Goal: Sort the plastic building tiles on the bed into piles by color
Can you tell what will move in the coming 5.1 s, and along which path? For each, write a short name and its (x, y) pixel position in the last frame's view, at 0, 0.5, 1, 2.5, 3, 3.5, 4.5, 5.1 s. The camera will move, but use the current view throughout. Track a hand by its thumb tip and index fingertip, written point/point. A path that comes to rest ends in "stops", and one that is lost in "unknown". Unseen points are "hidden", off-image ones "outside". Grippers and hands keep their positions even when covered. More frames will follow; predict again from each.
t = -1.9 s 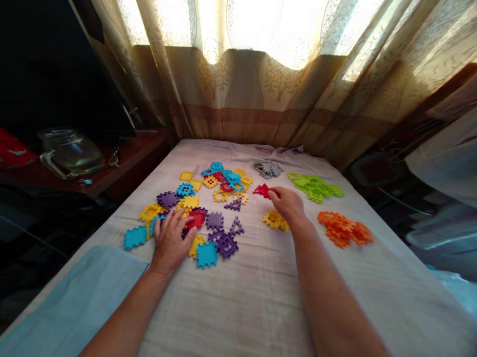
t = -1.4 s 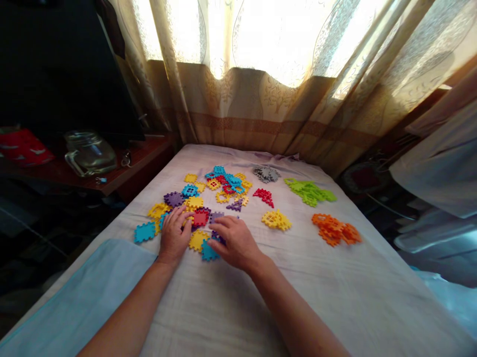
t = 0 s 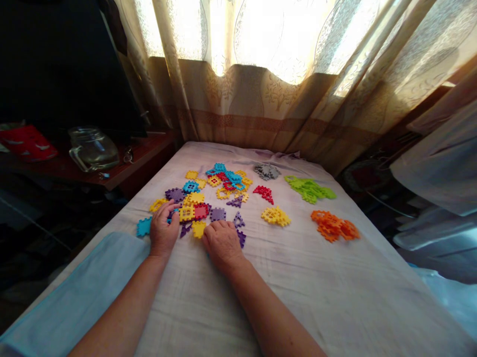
solid yellow square tile: (198, 229) (203, 228) (253, 210) (283, 217) (283, 217) hidden hidden hidden
yellow window tile: (186, 213) (186, 213) (188, 211) (209, 217) (221, 216) (281, 221) hidden hidden
yellow square frame tile: hidden hidden hidden (161, 207) (161, 207) (161, 207) (166, 206) (203, 212)
left hand: (176, 211)/(180, 207) (181, 213)/(183, 208) (184, 214)/(182, 204) (203, 222)/(205, 217) (215, 233)/(218, 225) (191, 217)/(196, 211) (166, 210)/(158, 201) (206, 221)/(198, 198)
right hand: (204, 236)/(206, 236) (199, 238)/(206, 232) (260, 203)/(260, 209) (216, 216)/(214, 215) (228, 216)/(228, 214) (289, 220)/(283, 214) (279, 210)/(274, 208) (270, 207)/(266, 208)

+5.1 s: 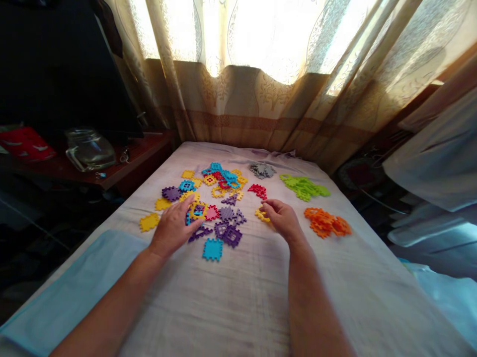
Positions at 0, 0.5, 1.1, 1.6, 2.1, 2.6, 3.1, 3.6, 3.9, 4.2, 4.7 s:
yellow square frame tile: (197, 210) (241, 226) (243, 226) (257, 212) (282, 216) (281, 215) hidden hidden hidden hidden hidden
solid yellow square tile: (149, 222) (149, 222) (153, 220) (153, 218) (175, 220) (202, 223) (232, 210) (268, 214) (265, 215) stops
left hand: (200, 218)/(192, 196) (224, 226)/(221, 206) (158, 222)/(150, 215) (158, 218)/(151, 218) (159, 209)/(158, 211) (201, 223)/(200, 221) (197, 223)/(197, 217) (172, 215)/(173, 209) stops
right hand: (262, 205)/(259, 205) (255, 213)/(251, 211) (242, 232)/(243, 222) (264, 212)/(260, 218) (293, 215)/(289, 215) (226, 217)/(223, 210) (240, 209)/(237, 208) (279, 209)/(277, 208) (241, 205)/(238, 204) (198, 202)/(196, 197) (192, 203)/(194, 195)

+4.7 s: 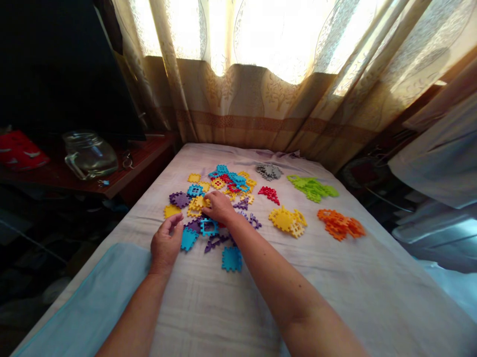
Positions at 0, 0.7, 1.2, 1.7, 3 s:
yellow cutout tile: (198, 203) (275, 195) (285, 211) hidden hidden
red triangle tiles: (269, 194) (269, 194) (269, 194) (269, 194) (259, 191)
right hand: (203, 209)/(204, 200) (273, 200)/(276, 198) (288, 211)/(287, 209) (280, 205)/(279, 200) (258, 195)/(262, 188)

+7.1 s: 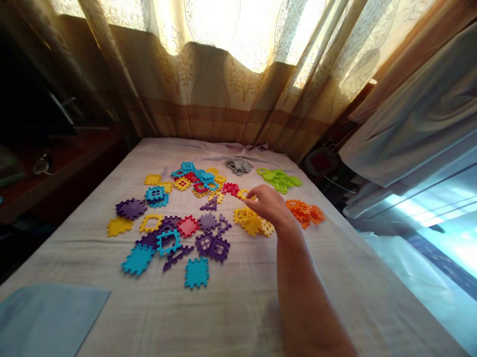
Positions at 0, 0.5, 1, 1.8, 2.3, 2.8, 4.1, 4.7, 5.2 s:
small yellow cutout tile: (244, 195) (251, 206) hidden hidden hidden hidden hidden hidden hidden
yellow square frame tile: (151, 223) (151, 223) (151, 223) (157, 216) (256, 208) (253, 210) hidden hidden hidden
solid yellow square tile: (119, 226) (119, 226) (119, 226) (119, 226) (119, 226) (122, 225) (147, 222) (247, 206) hidden
right hand: (248, 202)/(246, 202) (255, 207)/(254, 209) (164, 226)/(165, 223) (162, 213)/(162, 211) (261, 207)/(259, 206) (259, 203)/(257, 204) (151, 227)/(154, 226) (255, 201)/(249, 199) (238, 223)/(245, 205)

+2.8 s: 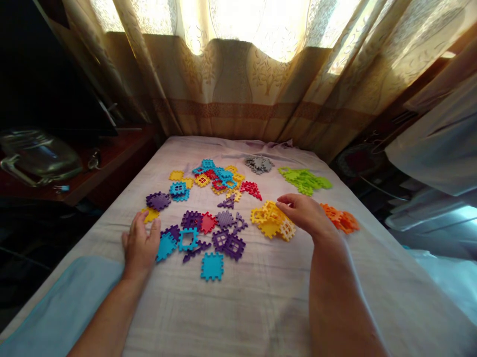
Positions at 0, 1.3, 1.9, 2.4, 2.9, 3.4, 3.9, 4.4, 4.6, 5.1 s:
solid yellow square tile: (151, 214) (171, 213) (265, 206) hidden hidden hidden hidden hidden hidden hidden
pile of yellow tiles: (273, 221) (273, 221) (273, 221) (273, 214) (274, 200) (281, 200) (286, 195) (286, 191) (281, 189) (281, 189)
red triangle tiles: (250, 188) (250, 188) (250, 188) (250, 188) (250, 188) (250, 188) (250, 188) (250, 188) (245, 186) (218, 205)
right hand: (278, 204)/(276, 205) (173, 218)/(176, 217) (274, 201)/(268, 199) (255, 223)/(263, 204) (268, 200)/(275, 189) (255, 206)/(257, 198) (265, 193)/(265, 191) (258, 186)/(257, 180) (246, 192)/(245, 186) (219, 211)/(218, 206)

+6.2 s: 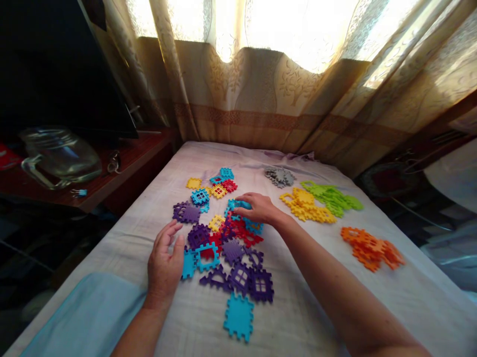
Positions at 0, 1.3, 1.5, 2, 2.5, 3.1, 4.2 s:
heap of blue, red and yellow tiles: (243, 213) (258, 222) (258, 222) (235, 235) (234, 235) (231, 220) (236, 218)
solid blue square tile: (239, 316) (239, 316) (239, 316) (239, 316) (256, 350) hidden hidden
cluster of purple tiles: (250, 281) (250, 281) (250, 281) (248, 302) (266, 303) (245, 261) (244, 258)
left hand: (180, 236)/(181, 227) (186, 238)/(188, 228) (202, 250)/(205, 239) (222, 260)/(222, 243) outside/(277, 300) (246, 275)/(248, 253) (241, 271)/(245, 251)
right hand: (233, 205)/(234, 197) (285, 214)/(277, 212) (279, 225)/(273, 222) (268, 235)/(259, 231) (257, 248)/(247, 234) (274, 240)/(270, 239) (319, 215)/(314, 209)

